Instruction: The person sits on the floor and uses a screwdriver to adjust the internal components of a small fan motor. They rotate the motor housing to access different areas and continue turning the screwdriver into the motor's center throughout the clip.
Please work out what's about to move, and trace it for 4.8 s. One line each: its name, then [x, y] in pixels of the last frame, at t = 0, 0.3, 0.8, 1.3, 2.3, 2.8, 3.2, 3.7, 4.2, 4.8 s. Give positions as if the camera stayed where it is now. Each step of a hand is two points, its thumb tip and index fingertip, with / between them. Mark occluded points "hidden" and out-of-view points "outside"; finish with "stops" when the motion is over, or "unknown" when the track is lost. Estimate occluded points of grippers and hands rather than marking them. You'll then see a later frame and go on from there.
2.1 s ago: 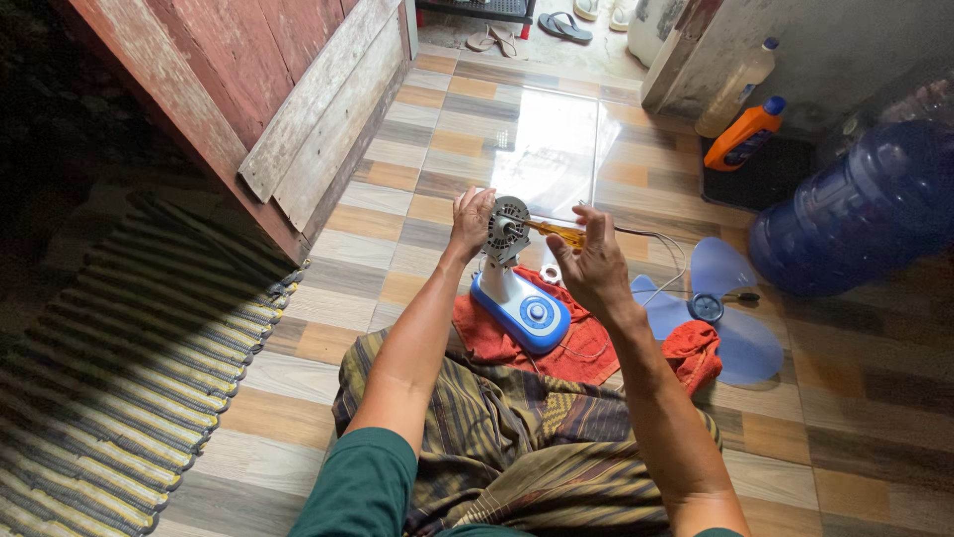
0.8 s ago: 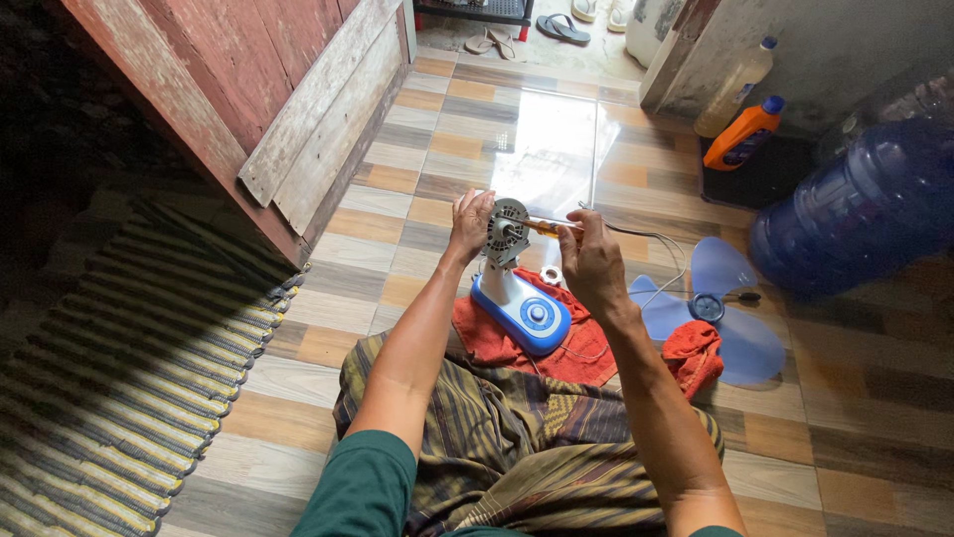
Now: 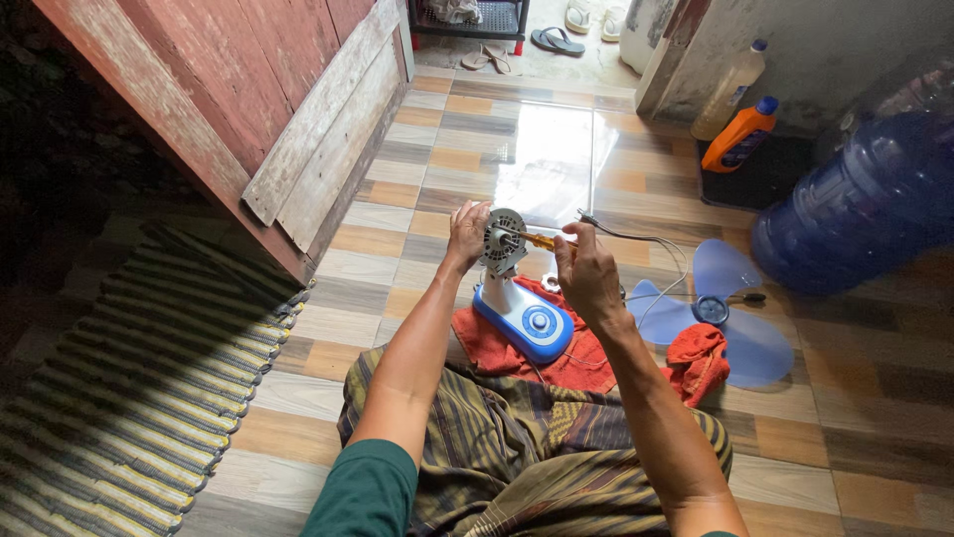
right hand: [555, 238]/[567, 229] [549, 246]/[574, 224] [545, 243]/[558, 232] [544, 252]/[554, 232] [545, 241]/[560, 233] [543, 249]/[551, 235] [547, 246]/[567, 237] [535, 247]/[550, 237] [542, 246]/[548, 222] [539, 244]/[561, 234]

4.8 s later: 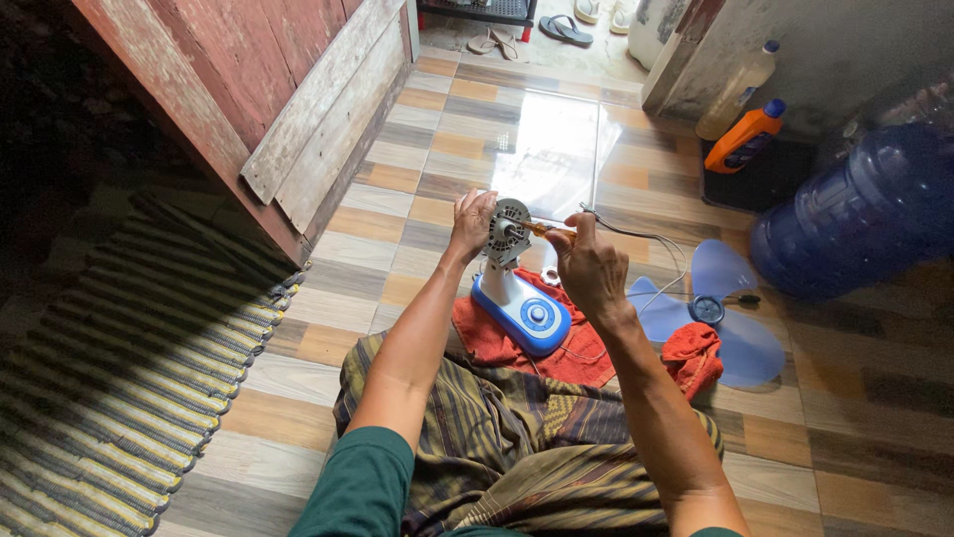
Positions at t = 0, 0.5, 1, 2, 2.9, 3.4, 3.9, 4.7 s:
orange-handled screwdriver: [549, 231] [547, 231] [548, 238] [550, 234] [550, 231] [547, 236] [545, 236] [572, 250]
right hand: [549, 234]/[571, 225] [546, 235]/[560, 227] [552, 248]/[556, 226] [553, 241]/[562, 227] [546, 236]/[561, 223] [548, 248]/[553, 226] [547, 238]/[561, 239] [597, 248]/[603, 249]

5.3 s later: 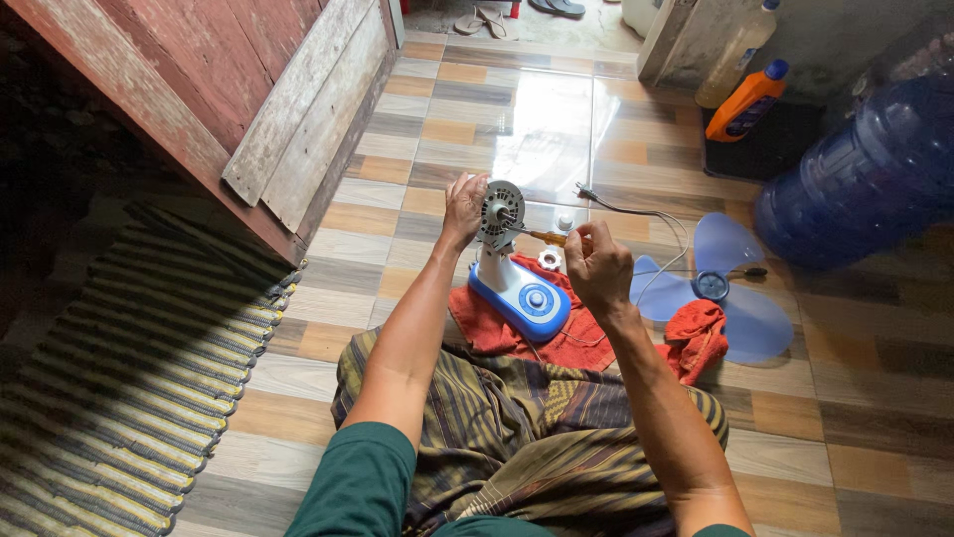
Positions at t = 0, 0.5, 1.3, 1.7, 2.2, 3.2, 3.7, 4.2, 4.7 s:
right hand: [573, 232]/[578, 234] [565, 234]/[572, 235] [567, 233]/[585, 226] [562, 253]/[570, 236] [561, 243]/[583, 226] [556, 248]/[563, 229] [560, 242]/[581, 235] [554, 245]/[566, 237] [553, 256]/[564, 237]

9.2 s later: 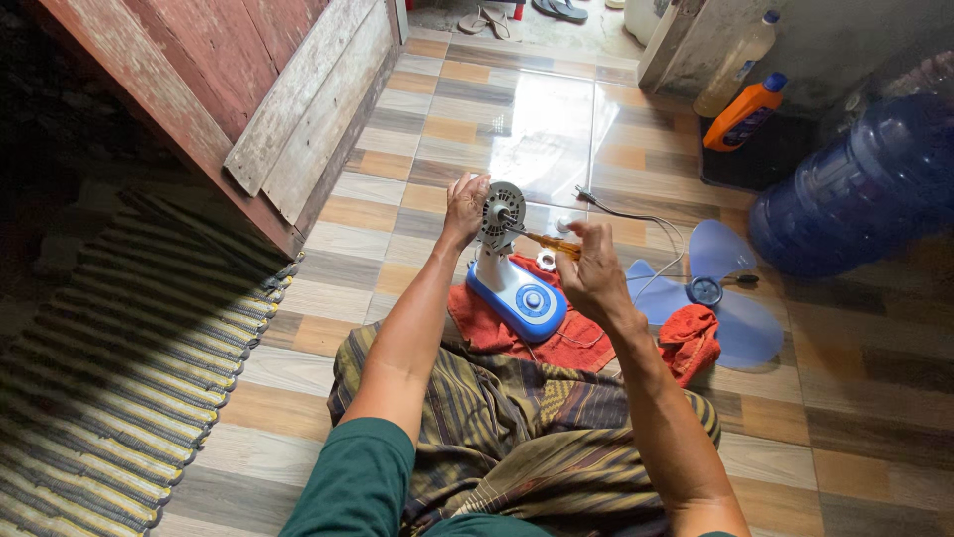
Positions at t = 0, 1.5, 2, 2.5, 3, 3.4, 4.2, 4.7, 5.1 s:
right hand: [563, 251]/[575, 226] [553, 257]/[569, 228] [549, 242]/[569, 240] [553, 248]/[563, 240] [553, 257]/[567, 236] [551, 246]/[563, 236] [560, 239]/[575, 233] [548, 255]/[555, 238] [549, 250]/[574, 247]

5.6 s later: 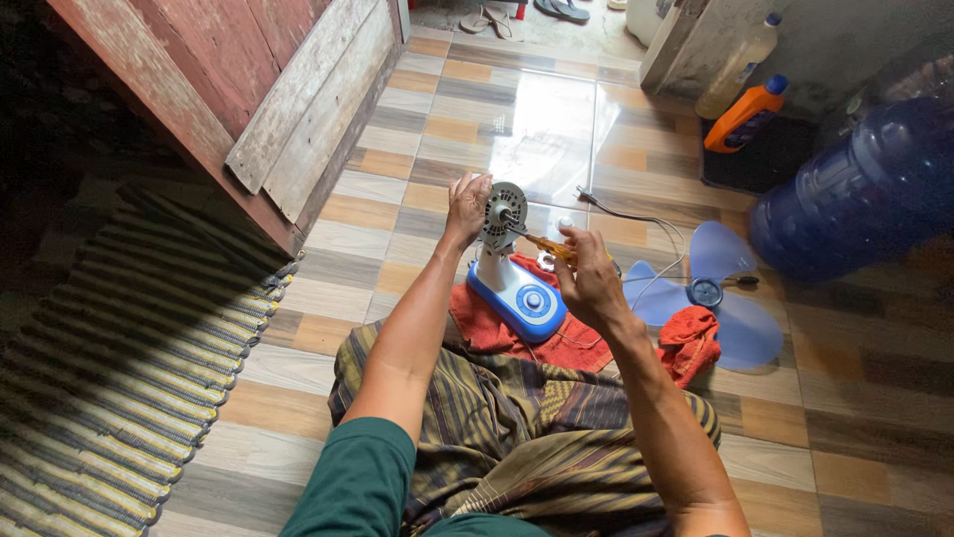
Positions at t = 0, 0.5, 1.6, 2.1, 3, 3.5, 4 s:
right hand: [557, 258]/[562, 230] [560, 253]/[579, 235] [551, 268]/[565, 232] [554, 255]/[567, 248] [554, 249]/[569, 246] [554, 264]/[559, 234] [554, 253]/[569, 252]

